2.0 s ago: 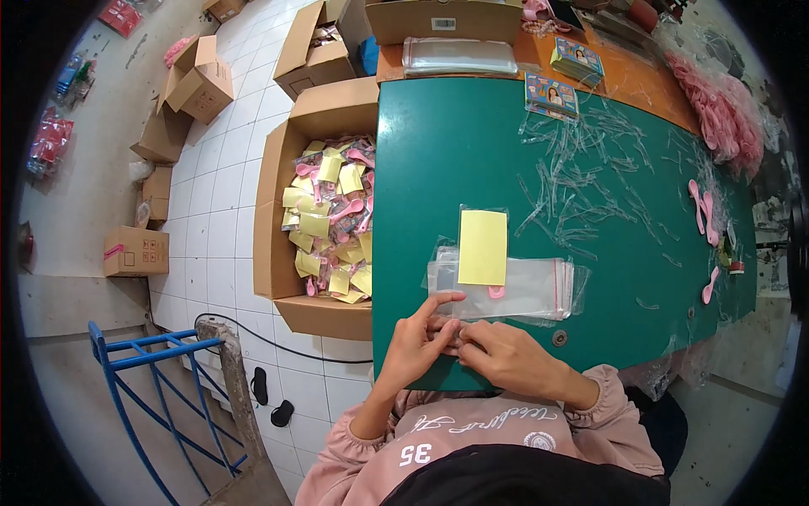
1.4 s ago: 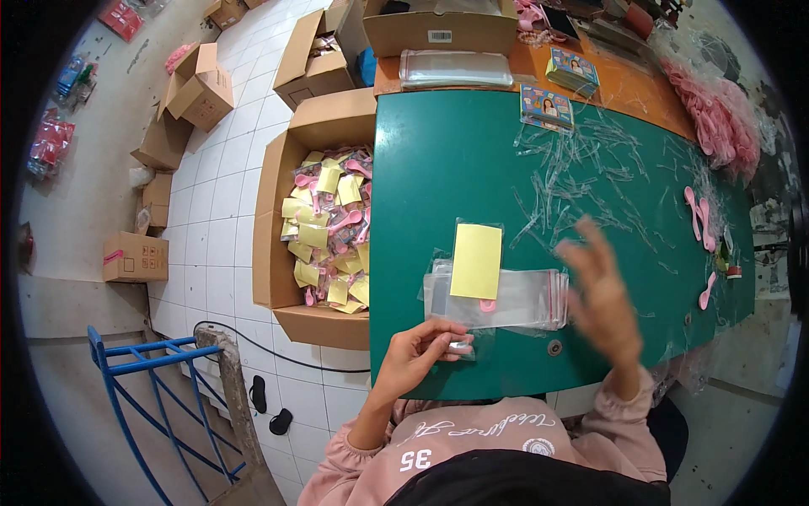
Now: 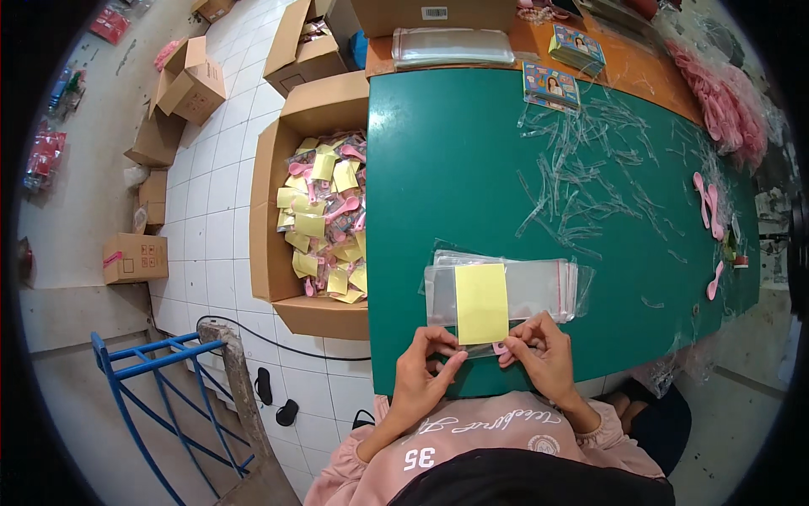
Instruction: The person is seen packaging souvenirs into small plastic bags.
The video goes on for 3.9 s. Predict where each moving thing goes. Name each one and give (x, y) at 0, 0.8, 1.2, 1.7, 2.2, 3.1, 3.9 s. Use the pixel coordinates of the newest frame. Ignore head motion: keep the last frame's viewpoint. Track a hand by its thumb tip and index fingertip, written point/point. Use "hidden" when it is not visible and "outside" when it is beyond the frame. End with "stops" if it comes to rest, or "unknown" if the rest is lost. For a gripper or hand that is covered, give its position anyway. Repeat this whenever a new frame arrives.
clear packet with yellow card and pink spoon: (482, 307) (275, 256) (301, 265) hidden hidden hidden hidden
pink plastic spoon: (715, 280) (715, 280) (715, 280) (715, 280) (662, 186) (576, 242) (575, 190)
pink plastic spoon: (714, 210) (714, 210) (691, 163) (649, 149) stops
pink plastic spoon: (702, 199) (702, 199) (680, 167) (635, 128) stops
pink plastic spoon: hidden hidden (706, 190) (672, 160) stops
clear plastic bag: hidden hidden hidden hidden hidden (511, 270) (520, 239)
left hand: (462, 353)/(452, 337) (275, 279)/(261, 263) (302, 274)/(291, 261) (313, 272)/(308, 264) (489, 229)/(488, 217) (526, 240)/(524, 230) (510, 217)/(510, 211)
right hand: (510, 337)/(517, 331) (716, 230)/(725, 230) (683, 176)/(678, 167) (695, 153)/(696, 145) (643, 164)/(647, 150) (574, 209)/(574, 195) (585, 169)/(593, 136)

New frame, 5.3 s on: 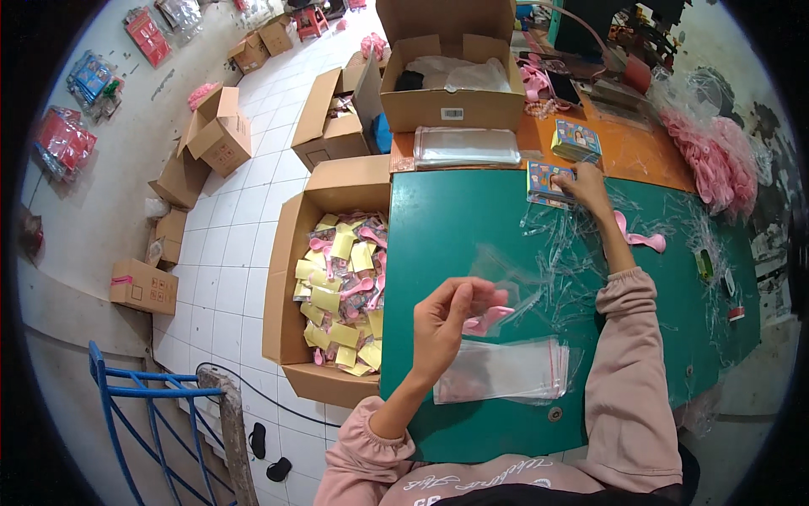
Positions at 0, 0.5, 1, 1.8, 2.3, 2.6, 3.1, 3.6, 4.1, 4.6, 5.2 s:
pink plastic spoon: (485, 320) (485, 315) (505, 335) (512, 324) (506, 263) (491, 315) (494, 314) (498, 313) (501, 313) (496, 325) (497, 325)
clear plastic bag: (498, 293) (502, 286) (521, 325) (524, 311) (522, 272) (477, 289) (482, 280) (481, 289) (487, 290) (482, 298) (478, 290)
picture card with yellow back: (549, 180) (565, 171) (542, 322) (514, 302) (511, 260) (475, 278) (481, 270) (481, 279) (487, 279) (481, 289) (477, 286)
left hand: (466, 280)/(487, 283) (473, 274)/(491, 277) (503, 310)/(511, 301) (489, 321)/(471, 272) (463, 295)/(453, 269) (472, 328)/(447, 289) (468, 330)/(455, 290) (466, 333)/(448, 287) (471, 325)/(480, 303) (459, 339)/(463, 321) (468, 330)/(460, 327)
right hand: (555, 172)/(572, 164) (596, 171)/(595, 162) (571, 307)/(571, 291) (554, 310)/(557, 300) (532, 286)/(540, 271) (495, 330)/(483, 301) (485, 351)/(482, 333) (483, 357)/(487, 352) (623, 229)/(627, 212) (507, 338)/(511, 327) (504, 315)/(507, 310)

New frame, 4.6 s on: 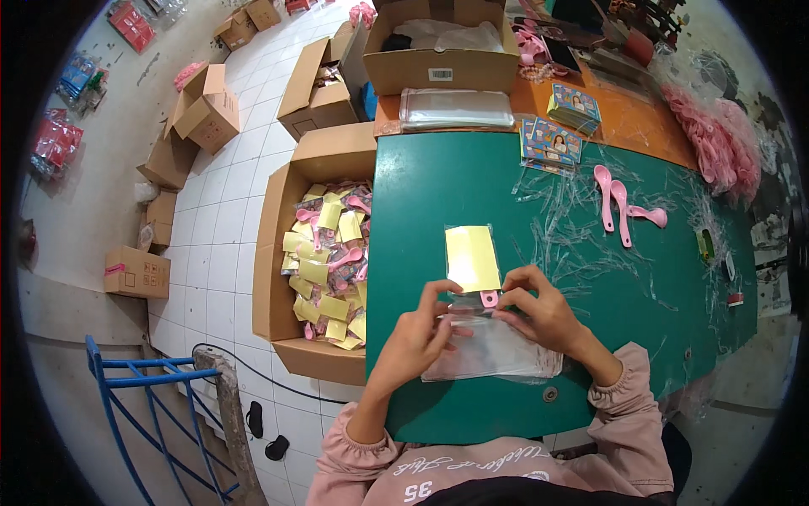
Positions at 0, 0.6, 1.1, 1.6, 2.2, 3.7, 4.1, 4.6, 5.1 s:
pink plastic spoon: (622, 211) (622, 211) (622, 211) (618, 187) (618, 185) (550, 250) (530, 270) (536, 274) (542, 305)
clear plastic bag: (473, 268) (468, 260) (465, 260) (326, 230) hidden hidden hidden hidden hidden
picture card with yellow back: (471, 258) (467, 255) (464, 256) (323, 225) hidden hidden hidden hidden hidden
clear plastic bag: hidden hidden hidden hidden (503, 340) (507, 296) (509, 291) (515, 288) (524, 288)
left hand: (448, 313)/(452, 293) (457, 302)/(450, 300) (458, 301)/(448, 284) (333, 270)/(306, 239) (511, 320)/(511, 305) (505, 280)/(505, 268) (504, 279)/(510, 265) (504, 279)/(516, 256) (502, 280)/(509, 246)
right hand: (499, 312)/(503, 300) (496, 287)/(499, 281) (494, 287)/(491, 265) (605, 202)/(612, 199) (599, 205)/(606, 196) (568, 212)/(577, 198) (548, 243)/(562, 225) (575, 218)/(578, 198) (554, 263)/(543, 247)

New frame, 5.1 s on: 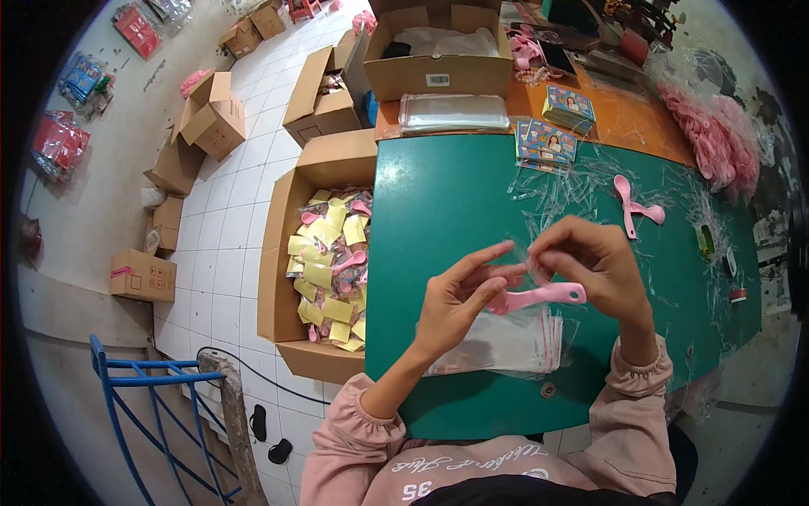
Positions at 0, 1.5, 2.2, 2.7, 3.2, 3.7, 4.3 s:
pink plastic spoon: (536, 296) (465, 302) (468, 318) (483, 333) (482, 337) (498, 336) (504, 308)
clear plastic bag: (518, 281) (486, 262) (483, 292) (494, 320) (493, 322) (513, 325) (523, 286)
picture card with yellow back: hidden (548, 144) (549, 253) (528, 310) (538, 309) (518, 312) (513, 281)
left hand: (497, 274)/(504, 242) (457, 247)/(484, 245) (482, 268)/(502, 279) (495, 297)/(494, 301) (494, 301)/(494, 303) (497, 306)/(493, 248) (474, 297)/(461, 234)
right hand: (547, 255)/(536, 239) (563, 138)/(578, 133) (579, 229)/(581, 211) (554, 288)/(562, 271) (556, 290)/(567, 268) (521, 310)/(526, 294) (539, 283)/(543, 266)

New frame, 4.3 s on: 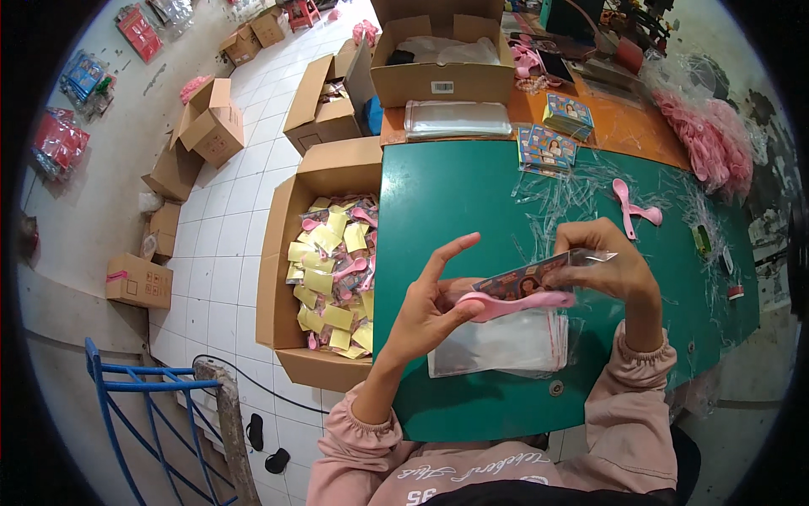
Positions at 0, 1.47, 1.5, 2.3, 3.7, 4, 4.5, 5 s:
pink plastic spoon: (516, 304) (502, 270) (503, 270) hidden hidden (494, 299) (500, 315) (500, 368)
clear plastic bag: (531, 283) (485, 250) (486, 250) (482, 250) (477, 265) (477, 272) (481, 290) (482, 334)
picture card with yellow back: (521, 280) (484, 235) (484, 235) (481, 238) (476, 256) (477, 261) (480, 278) (481, 325)
left hand: (484, 295)/(469, 235) (440, 291)/(425, 258) (440, 291)/(426, 258) (441, 284)/(432, 255) (465, 300)/(449, 257) (461, 299)/(452, 265) (467, 329)/(473, 310) (462, 379)/(464, 362)
right hand: (547, 280)/(548, 264) (478, 321)/(482, 309) (479, 321)/(483, 309) (474, 314)/(476, 305) (470, 336)/(475, 322) (535, 315)/(534, 304) (520, 340)/(521, 299) (506, 376)/(507, 365)

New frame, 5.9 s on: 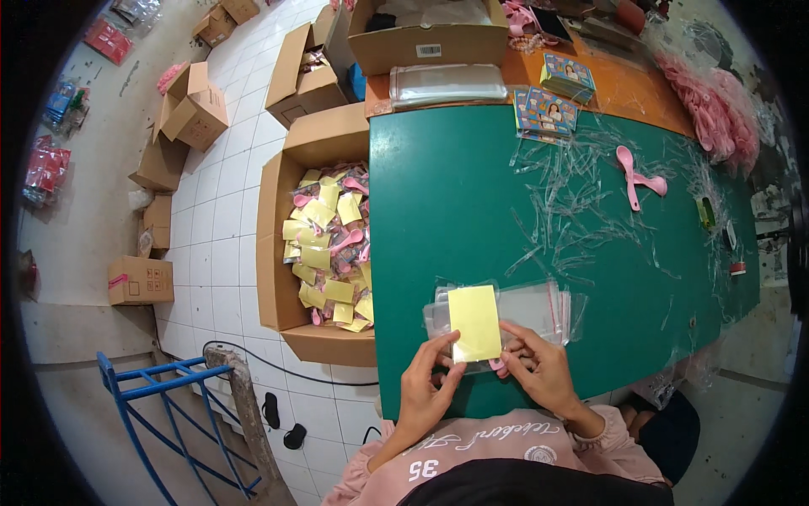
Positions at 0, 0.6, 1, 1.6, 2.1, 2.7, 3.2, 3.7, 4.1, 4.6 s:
pink plastic spoon: (629, 177) (623, 164) (644, 153) (639, 152) (647, 146) (544, 253) (537, 239) (523, 253) (531, 240) (532, 237)
clear plastic bag: hidden hidden (504, 317) (490, 313) (483, 322) (486, 308) (485, 289) (479, 295) stops
left hand: (461, 363)/(455, 337) (406, 264)/(386, 232) (508, 312)/(507, 287) (503, 302)/(510, 270) (510, 295)/(510, 272) (499, 272)/(505, 266) (481, 264)/(489, 247) (492, 271)/(489, 238) (490, 269)/(491, 242) (489, 265)/(488, 236)
right hand: (508, 352)/(503, 331) (629, 177)/(634, 174) (652, 158)/(648, 147) (645, 135)/(657, 110) (648, 132)/(662, 106) (560, 212)/(564, 201) (552, 203)/(558, 188) (540, 214)/(554, 195) (553, 201)/(565, 185) (554, 203)/(566, 187)

